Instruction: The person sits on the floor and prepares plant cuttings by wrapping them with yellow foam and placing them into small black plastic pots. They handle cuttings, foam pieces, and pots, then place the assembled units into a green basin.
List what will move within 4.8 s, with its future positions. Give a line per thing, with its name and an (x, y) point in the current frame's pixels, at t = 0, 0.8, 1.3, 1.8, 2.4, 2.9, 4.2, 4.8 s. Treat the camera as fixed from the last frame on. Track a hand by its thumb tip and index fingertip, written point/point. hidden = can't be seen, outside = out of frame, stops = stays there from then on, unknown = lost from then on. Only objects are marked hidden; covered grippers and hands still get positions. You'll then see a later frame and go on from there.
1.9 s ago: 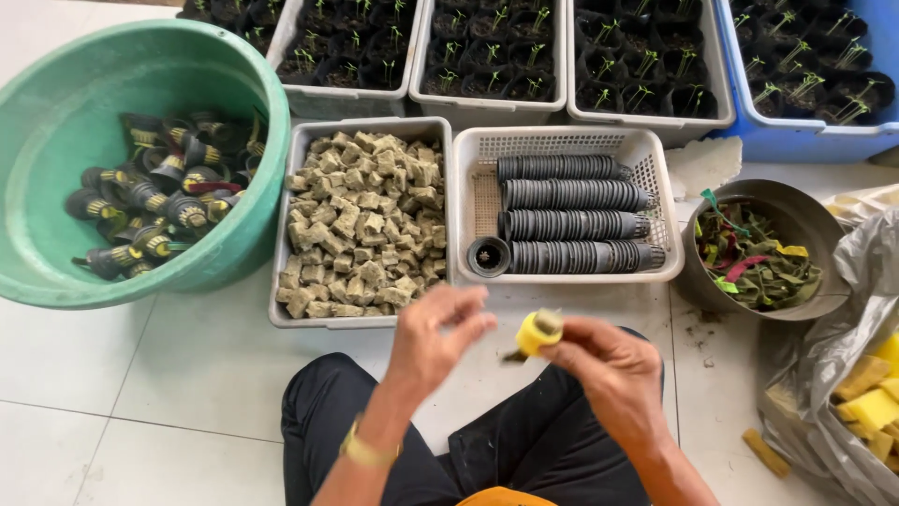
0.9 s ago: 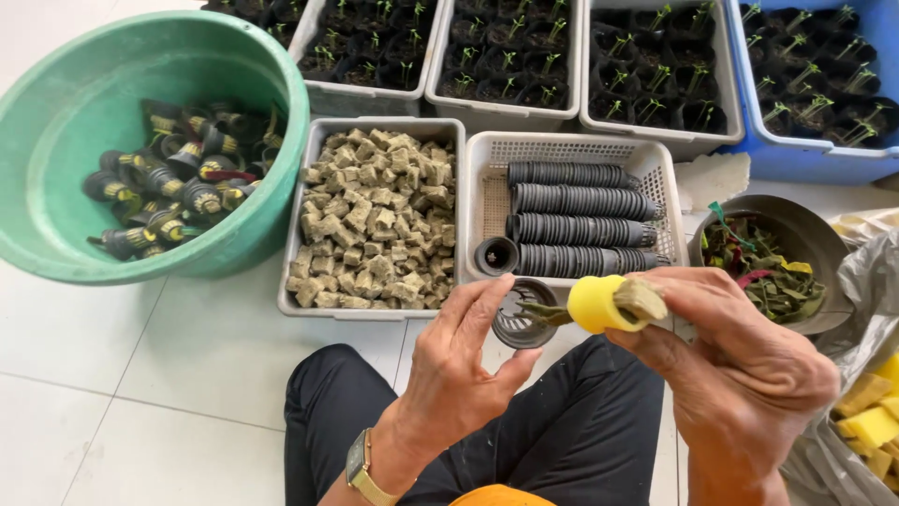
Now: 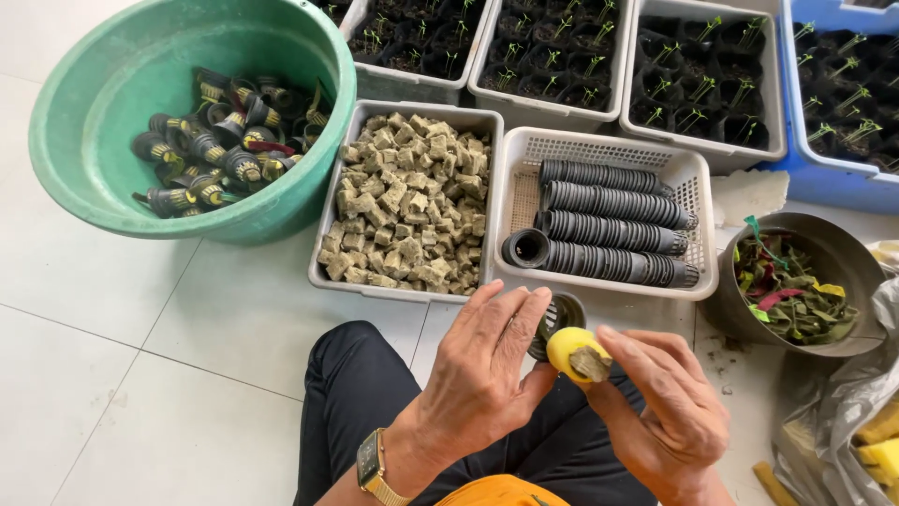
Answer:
yellow foam-wrapped plug with green strip: (577, 354) (634, 300) (605, 317) (570, 344) (586, 329) (587, 337) (588, 343) (601, 352)
small black plastic net pot: (558, 322) (598, 315) (574, 327) (584, 340) (605, 327) (603, 335) (605, 343) (584, 354)
left hand: (553, 364)/(540, 289) (551, 364)/(539, 296) (564, 363)/(558, 304) (568, 372)/(568, 321) (544, 351)/(544, 327) (526, 348)/(531, 344) (575, 372)/(583, 315) (557, 372)/(572, 305)
right hand: (581, 372)/(608, 339) (641, 328)/(635, 296) (605, 337)/(601, 308) (600, 352)/(593, 320) (629, 338)/(604, 316) (626, 343)/(601, 323) (609, 350)/(601, 326) (596, 365)/(597, 338)

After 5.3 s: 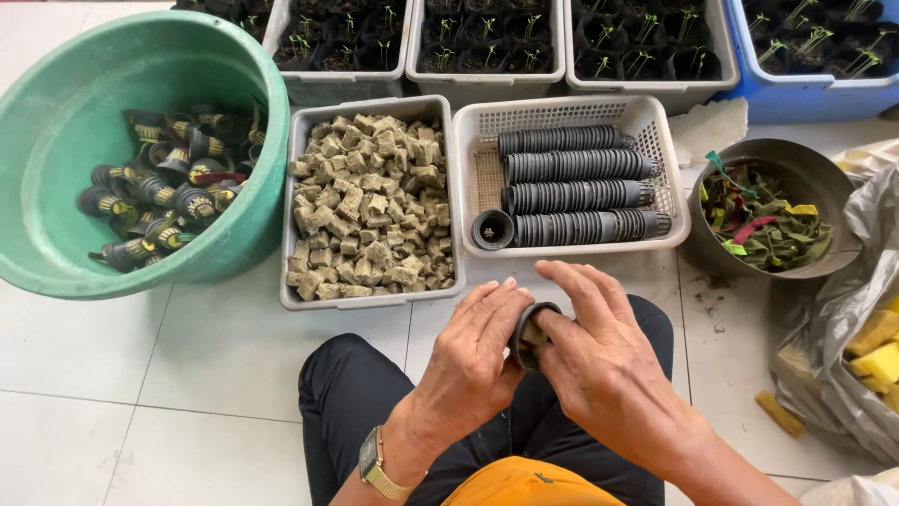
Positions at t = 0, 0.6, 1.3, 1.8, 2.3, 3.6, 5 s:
yellow foam-wrapped plug with green strip: (532, 335) (479, 321) (491, 339) (489, 356) (506, 337) (513, 327) (513, 357)
small black plastic net pot: (534, 336) (483, 325) (498, 333) (492, 333) (520, 320) (519, 338) (519, 365)
left hand: (507, 348)/(526, 295) (501, 336)/(478, 283) (501, 366)/(492, 304) (462, 337)/(503, 331) (476, 298)/(524, 344) (507, 345)/(501, 301) (515, 380)/(503, 334)
right hand: (546, 348)/(538, 318) (551, 380)/(545, 311) (494, 419)/(501, 328) (542, 369)/(548, 296) (548, 345)/(537, 328) (537, 383)/(502, 342) (485, 423)/(499, 363)

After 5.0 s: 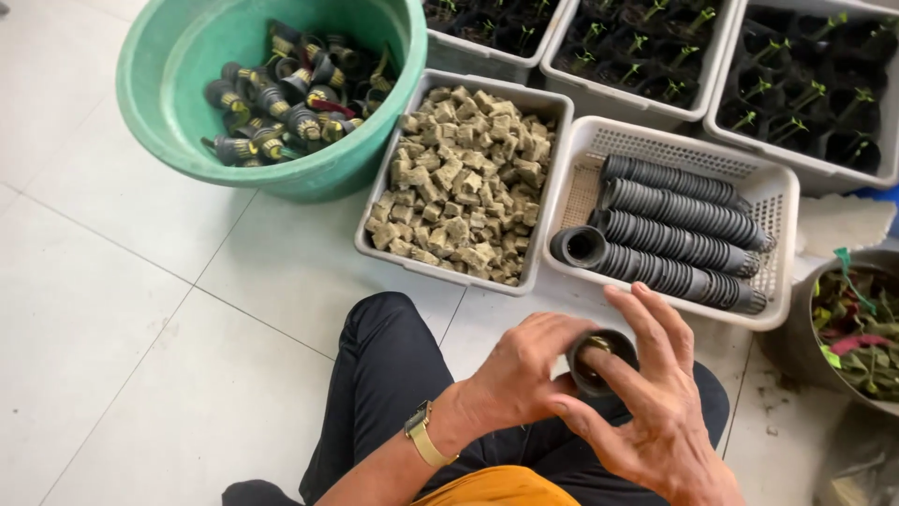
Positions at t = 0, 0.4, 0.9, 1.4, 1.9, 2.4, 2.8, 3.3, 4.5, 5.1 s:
yellow foam-wrapped plug with green strip: (597, 351) (355, 147) hidden hidden hidden hidden hidden hidden hidden hidden
small black plastic net pot: (601, 361) (338, 115) hidden hidden hidden hidden hidden hidden hidden hidden
handful of beige rockwool cubes: hidden hidden hidden hidden hidden hidden hidden hidden (464, 259) (450, 232)
left hand: (587, 375)/(593, 327) (338, 117)/(350, 123) (501, 308)/(487, 264) (505, 334)/(507, 266) (502, 334)/(504, 265) (500, 334)/(503, 265) (497, 337)/(499, 267) (478, 313)/(462, 261) (337, 273)/(295, 276) (351, 255)/(291, 267)
right hand: (552, 402)/(583, 352) (626, 396)/(659, 347) (674, 269)/(672, 258) (604, 239)/(622, 234) (608, 232)/(610, 222) (597, 227)/(607, 233) (589, 234)/(616, 221) (528, 293)/(526, 281) (469, 260)/(468, 246) (435, 237)/(441, 230)

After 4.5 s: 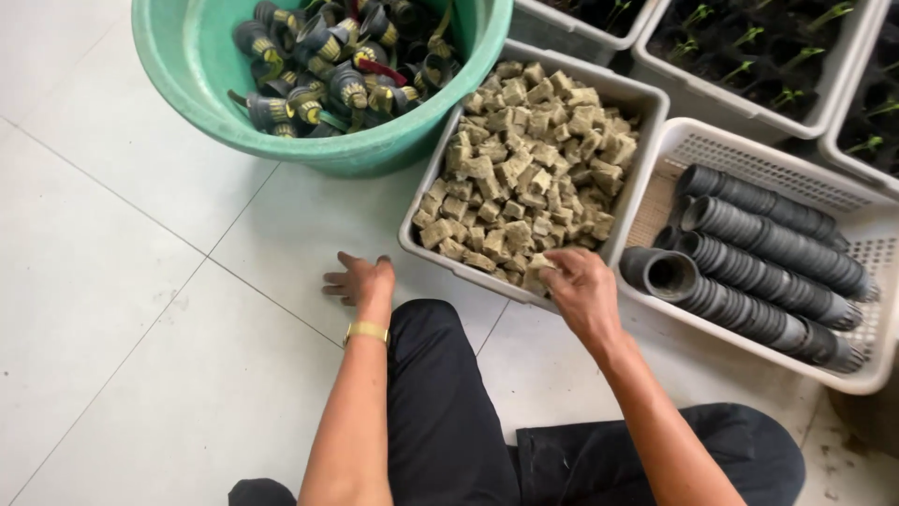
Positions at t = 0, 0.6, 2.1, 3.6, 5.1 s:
handful of beige rockwool cubes: (539, 268) (529, 236) (459, 193) hidden hidden
left hand: (379, 257)/(332, 255) (395, 238)/(328, 245) (391, 226)/(329, 248) stops
right hand: (546, 271)/(546, 254) (511, 240)/(516, 231) (448, 209)/(454, 185) (470, 175)/(475, 146) (486, 194)/(470, 171)

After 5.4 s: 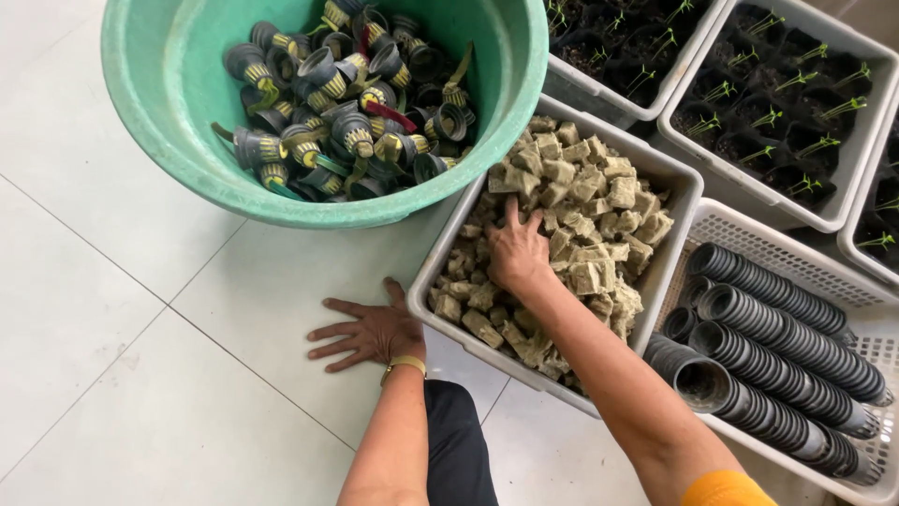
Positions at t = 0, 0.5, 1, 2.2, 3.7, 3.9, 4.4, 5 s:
handful of beige rockwool cubes: hidden hidden (505, 229) (518, 285) hidden hidden (537, 127) (533, 133)
right hand: (501, 254)/(487, 231) (516, 253)/(497, 228) (503, 243)/(501, 213) (491, 306)/(517, 235) (504, 181)/(523, 119) (504, 187)/(516, 124) (529, 151)/(538, 136) (531, 243)/(544, 208)

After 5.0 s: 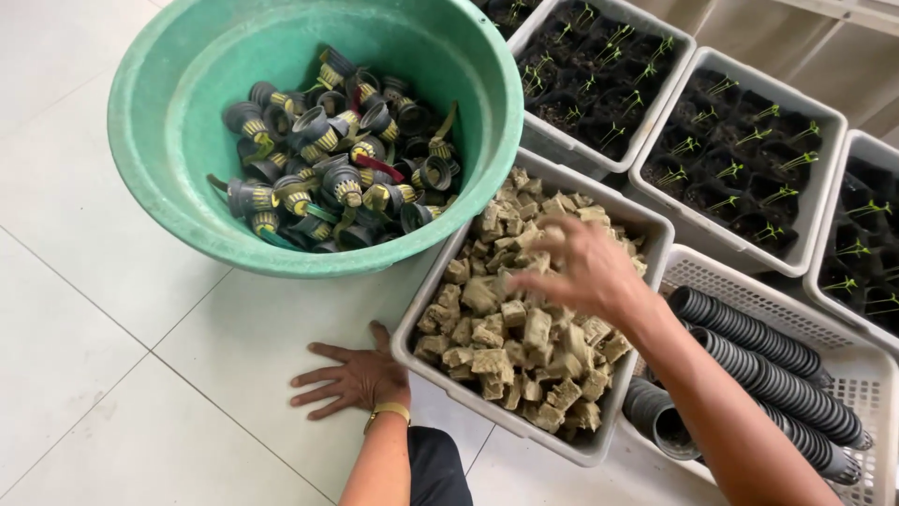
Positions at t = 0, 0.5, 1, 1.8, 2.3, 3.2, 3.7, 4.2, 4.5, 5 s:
right hand: (511, 297)/(524, 263) (518, 210)/(511, 196) (511, 244)/(510, 208) (536, 360)/(528, 292) (526, 331)/(508, 293) (512, 329)/(549, 290) (587, 431)/(607, 413) (744, 279)/(735, 279) outside outside

